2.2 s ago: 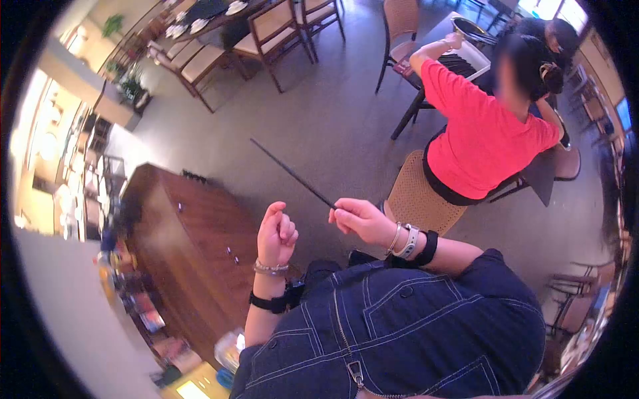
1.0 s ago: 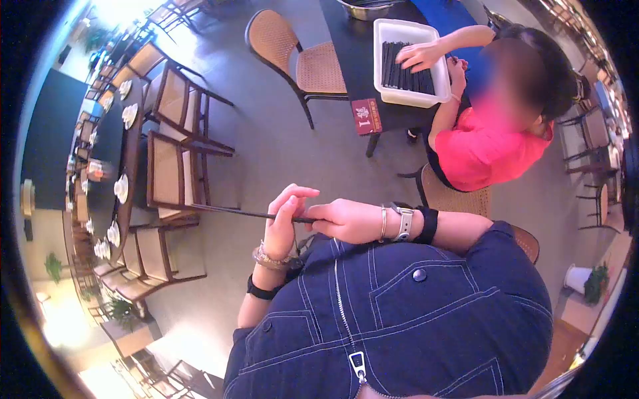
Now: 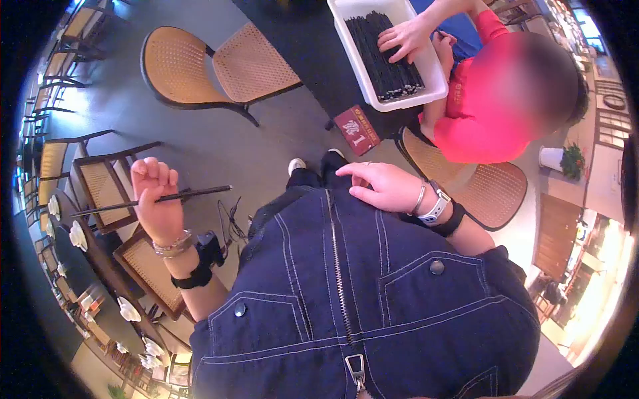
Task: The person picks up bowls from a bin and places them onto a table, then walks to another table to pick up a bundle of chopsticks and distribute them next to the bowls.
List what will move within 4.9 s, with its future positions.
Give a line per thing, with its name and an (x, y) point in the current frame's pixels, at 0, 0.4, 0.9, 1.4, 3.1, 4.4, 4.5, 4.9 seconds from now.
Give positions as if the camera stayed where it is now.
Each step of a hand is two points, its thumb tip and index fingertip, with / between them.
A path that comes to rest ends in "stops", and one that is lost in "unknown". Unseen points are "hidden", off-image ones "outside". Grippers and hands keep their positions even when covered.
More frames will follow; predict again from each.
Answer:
single black chopstick: (153, 200) (172, 177) (182, 156) (190, 153) (189, 170) (209, 141) stops
left hand: (160, 191)/(146, 171) (174, 170)/(160, 149) (185, 148)/(172, 127) (194, 146)/(181, 124) (194, 162)/(179, 139) (217, 134)/(204, 115) stops
right hand: (354, 191)/(344, 175) (360, 170)/(350, 156) (365, 162)/(354, 149) (370, 163)/(359, 150) (371, 167)/(360, 154) (378, 159)/(370, 152) stops

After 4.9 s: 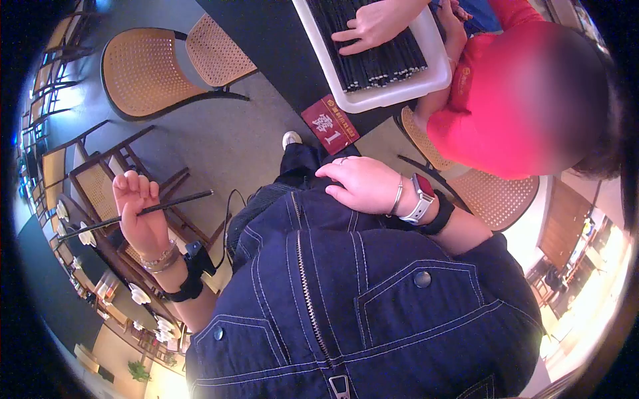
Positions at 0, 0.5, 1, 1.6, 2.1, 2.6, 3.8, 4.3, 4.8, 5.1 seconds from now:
single black chopstick: (136, 213) (137, 218) (130, 227) (131, 225) (130, 213) (129, 216) (142, 201) (216, 110) (236, 79) hidden
bundle of black chopsticks: hidden hidden hidden hidden hidden hidden (352, 29) (365, 37) (275, 103) (218, 120)
left hand: (141, 202)/(125, 184) (142, 209)/(126, 190) (136, 216)/(120, 199) (134, 216)/(120, 202) (134, 204)/(120, 187) (135, 206)/(120, 190) (166, 188)/(150, 171) (250, 103)/(254, 93) (260, 42)/(269, 69) (167, 75)/(177, 103)
right hand: (331, 190)/(324, 175) (333, 187)/(329, 180) (366, 83)/(367, 82) (390, 76)/(391, 73) (407, 79)/(404, 80) (389, 41)/(387, 33) (352, 55)/(363, 47) (365, 54)/(363, 55) (299, 151)/(292, 142) (309, 164)/(301, 152)

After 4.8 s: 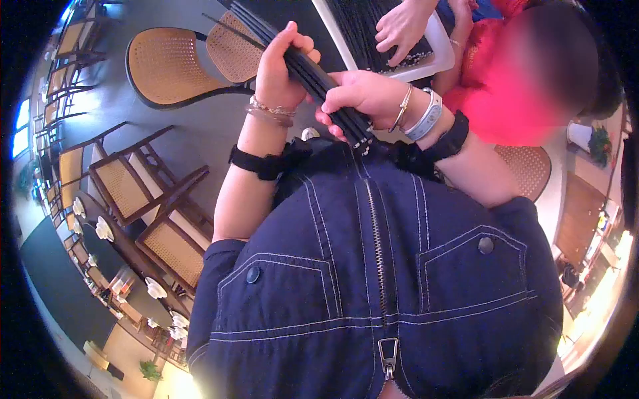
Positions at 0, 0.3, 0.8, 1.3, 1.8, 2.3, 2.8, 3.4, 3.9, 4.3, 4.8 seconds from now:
bundle of black chopsticks: (303, 70) (253, 84) (221, 99) (228, 82) (234, 83) (212, 98) (215, 103) (217, 105) (216, 105) (238, 115) (233, 156)
single black chopstick: hidden hidden hidden (298, 96) (332, 117) (465, 120) (383, 40) (390, 58) (414, 38) hidden hidden
left hand: (289, 24)/(297, 44) (212, 46)/(219, 69) (176, 74)/(191, 93) (176, 62)/(187, 82) (181, 54)/(192, 76) (165, 65)/(175, 87) (167, 67)/(177, 89) (174, 67)/(182, 89) (174, 68)/(183, 90) (192, 68)/(201, 93) (182, 102)/(194, 126)
right hand: (324, 106)/(316, 103) (334, 98)/(326, 98) (310, 115)/(323, 106) (364, 107)/(363, 94) (374, 121)/(362, 86) (509, 151)/(501, 108) (440, 91)/(430, 81) (442, 92)/(432, 85) (453, 79)/(444, 71) (328, 154)/(318, 96) (244, 220)/(243, 144)

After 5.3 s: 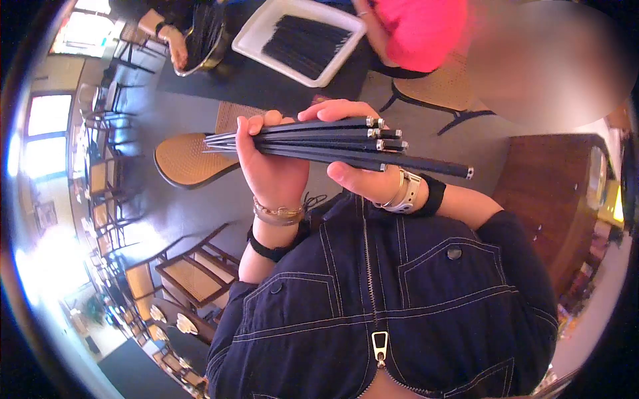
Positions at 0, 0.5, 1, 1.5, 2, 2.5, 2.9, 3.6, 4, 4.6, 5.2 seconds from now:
bundle of black chopsticks: (305, 140) (575, 244) (607, 203) hidden hidden hidden hidden hidden hidden hidden hidden
left hand: (240, 119)/(256, 135) (580, 209)/(573, 226) (601, 166)/(601, 172) (597, 91)/(601, 98) (584, 51)/(582, 50) (554, 20)/(558, 24) unknown
right hand: (329, 172)/(325, 116) (579, 254)/(584, 239) (616, 211)/(613, 214) unknown

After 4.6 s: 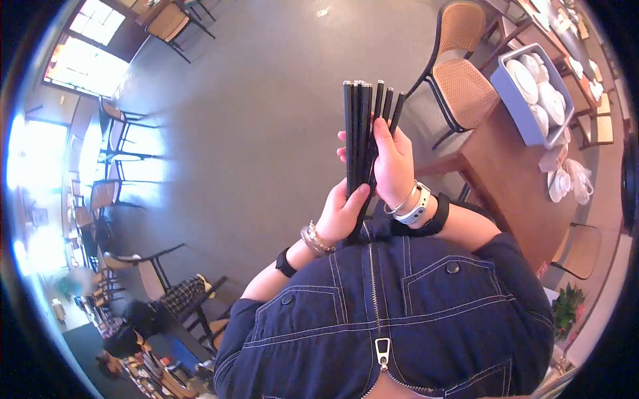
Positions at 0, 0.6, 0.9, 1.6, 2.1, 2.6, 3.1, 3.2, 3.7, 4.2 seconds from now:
bundle of black chopsticks: (361, 152) outside outside outside outside outside outside outside outside outside
pair of black chopsticks: (380, 148) outside outside outside outside outside outside outside outside outside
left hand: (366, 184)/(371, 185) outside outside outside outside outside outside outside outside outside
right hand: (382, 118)/(360, 118) outside outside outside outside outside outside outside outside outside

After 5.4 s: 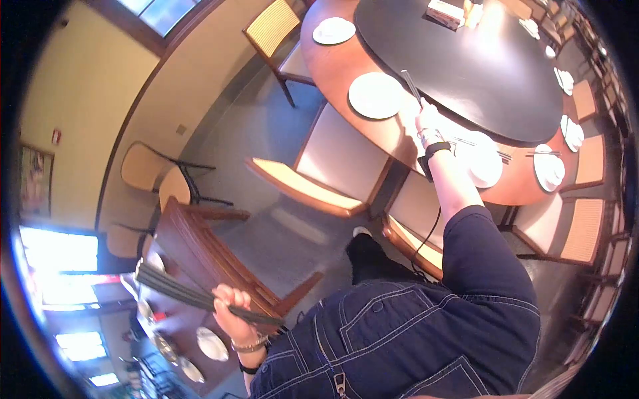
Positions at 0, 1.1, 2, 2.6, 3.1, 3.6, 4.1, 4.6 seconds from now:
bundle of black chopsticks: (205, 301) (192, 157) (207, 149) (191, 156) (199, 174) (197, 185) (200, 192) (200, 186)
pair of black chopsticks: (419, 100) (395, 82) (394, 84) (405, 96) (417, 138) (419, 132) (411, 130) (390, 134)
left hand: (218, 295)/(227, 305) (198, 156)/(204, 170) (210, 159)/(216, 171) (206, 158)/(211, 174) (204, 172)/(211, 185) (204, 184)/(213, 197) (205, 190)/(213, 203) (206, 184)/(214, 197)
right hand: (417, 112)/(421, 105) (396, 89)/(396, 87) (400, 88)/(401, 90) (412, 96)/(414, 95) (415, 139)/(416, 144) (418, 131)/(423, 132) (418, 128)/(416, 125) (405, 135)/(401, 128)

